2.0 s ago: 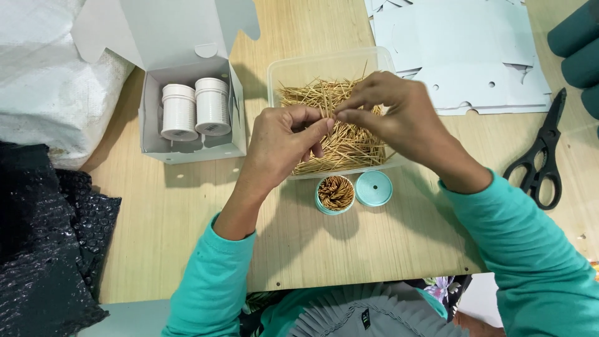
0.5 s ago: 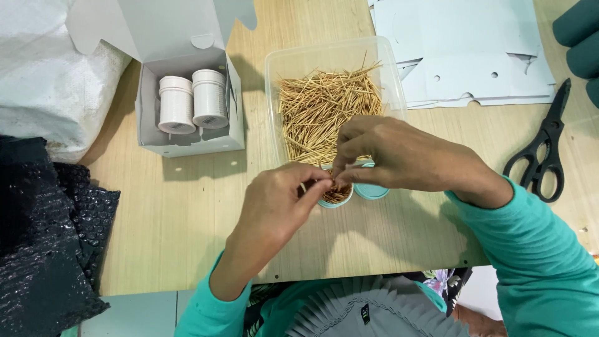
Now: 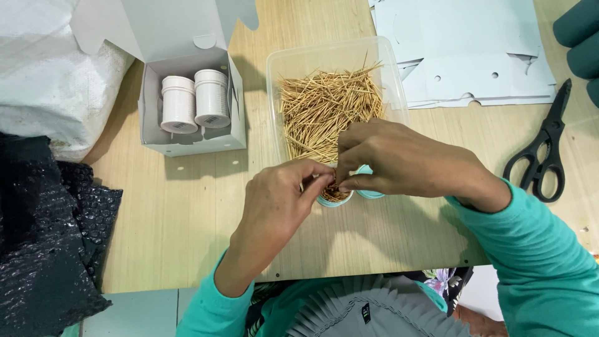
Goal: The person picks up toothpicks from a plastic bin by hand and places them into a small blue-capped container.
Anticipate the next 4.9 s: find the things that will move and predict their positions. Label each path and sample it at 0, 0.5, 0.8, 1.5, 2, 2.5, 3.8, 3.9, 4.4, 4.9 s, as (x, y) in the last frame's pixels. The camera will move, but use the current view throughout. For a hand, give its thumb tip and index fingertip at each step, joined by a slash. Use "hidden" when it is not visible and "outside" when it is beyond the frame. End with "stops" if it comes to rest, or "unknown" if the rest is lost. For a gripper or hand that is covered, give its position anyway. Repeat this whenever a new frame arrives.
small bunch of toothpicks: hidden hidden hidden hidden hidden (337, 115) (338, 119) (336, 126) (331, 166) (329, 186)
left hand: (328, 177)/(333, 173) (344, 189)/(342, 188) (337, 173)/(332, 165) (319, 155)/(319, 155) (319, 138)/(319, 137) (312, 114)/(317, 114) (341, 129)/(342, 129) (345, 133)/(346, 134) (335, 173)/(338, 167) (319, 181)/(321, 167)
right hand: (341, 194)/(343, 185) (341, 162)/(343, 156) (347, 143)/(345, 137) (355, 153)/(357, 143) (357, 148)/(361, 139) (355, 117)/(353, 114) (341, 119)/(343, 115) (340, 122)/(340, 112) (329, 163)/(330, 151) (332, 188)/(338, 186)

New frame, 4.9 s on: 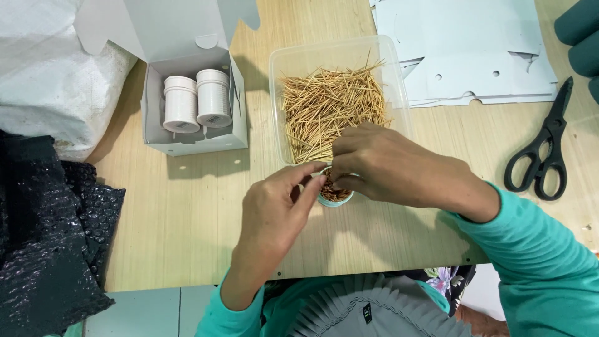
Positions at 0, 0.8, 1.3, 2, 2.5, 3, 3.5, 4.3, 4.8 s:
small bunch of toothpicks: hidden hidden (336, 115) (338, 105) (348, 110) (347, 113) (339, 164) (334, 180) hidden
left hand: (321, 179)/(322, 165) (316, 133)/(317, 140) (324, 108)/(328, 113) (343, 115)/(340, 122) (331, 105)/(328, 87) (337, 117)/(338, 113) (344, 165)/(346, 160) (321, 190)/(321, 181) (320, 153)/(317, 148)
right hand: (333, 186)/(339, 184) (352, 133)/(354, 129) (345, 118)/(348, 118) (341, 106)/(343, 102) (350, 92)/(354, 94) (349, 97)/(354, 97) (340, 156)/(335, 150) (336, 179)/(340, 165) (340, 138)/(347, 131)

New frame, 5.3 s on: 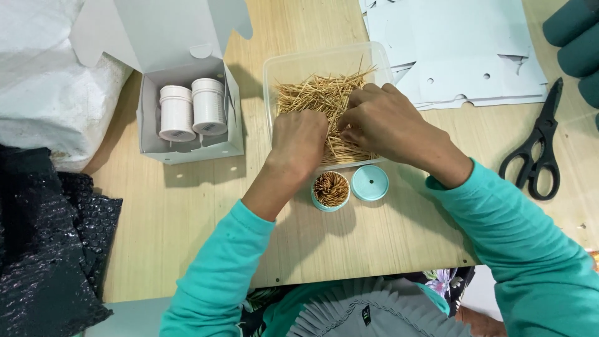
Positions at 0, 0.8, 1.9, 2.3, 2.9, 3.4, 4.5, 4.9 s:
small bunch of toothpicks: hidden (324, 106) (330, 115) (331, 167) (325, 186) (333, 188) hidden hidden
left hand: (310, 139)/(313, 140) (304, 118)/(299, 137) (336, 124)/(337, 120) (338, 165)/(337, 169) (319, 193)/(322, 185) (312, 178)/(311, 168) (302, 142)/(303, 139) (306, 121)/(301, 129)
right hand: (345, 134)/(345, 129) (345, 101)/(332, 89) (325, 115)/(322, 112) (332, 161)/(327, 153) (329, 191)/(322, 184) (330, 189)/(337, 185) (334, 134)/(338, 132) (343, 98)/(338, 91)

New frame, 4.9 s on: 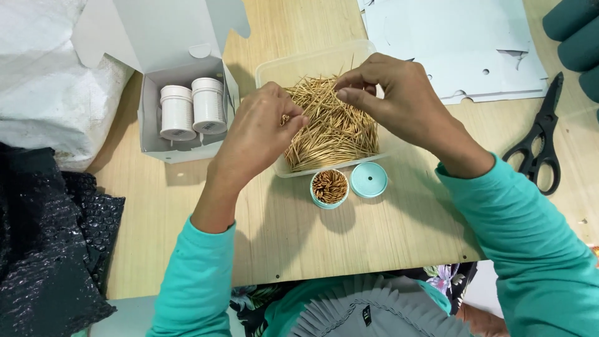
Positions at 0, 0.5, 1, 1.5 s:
small bunch of toothpicks: (325, 101) (331, 109) (331, 131) (323, 182)
left hand: (305, 117)/(300, 126) (331, 126)/(334, 129) (333, 146)/(331, 155) (326, 188)/(327, 189)
right hand: (340, 94)/(336, 87) (335, 107)/(343, 108) (330, 127)/(334, 123) (327, 182)/(327, 184)

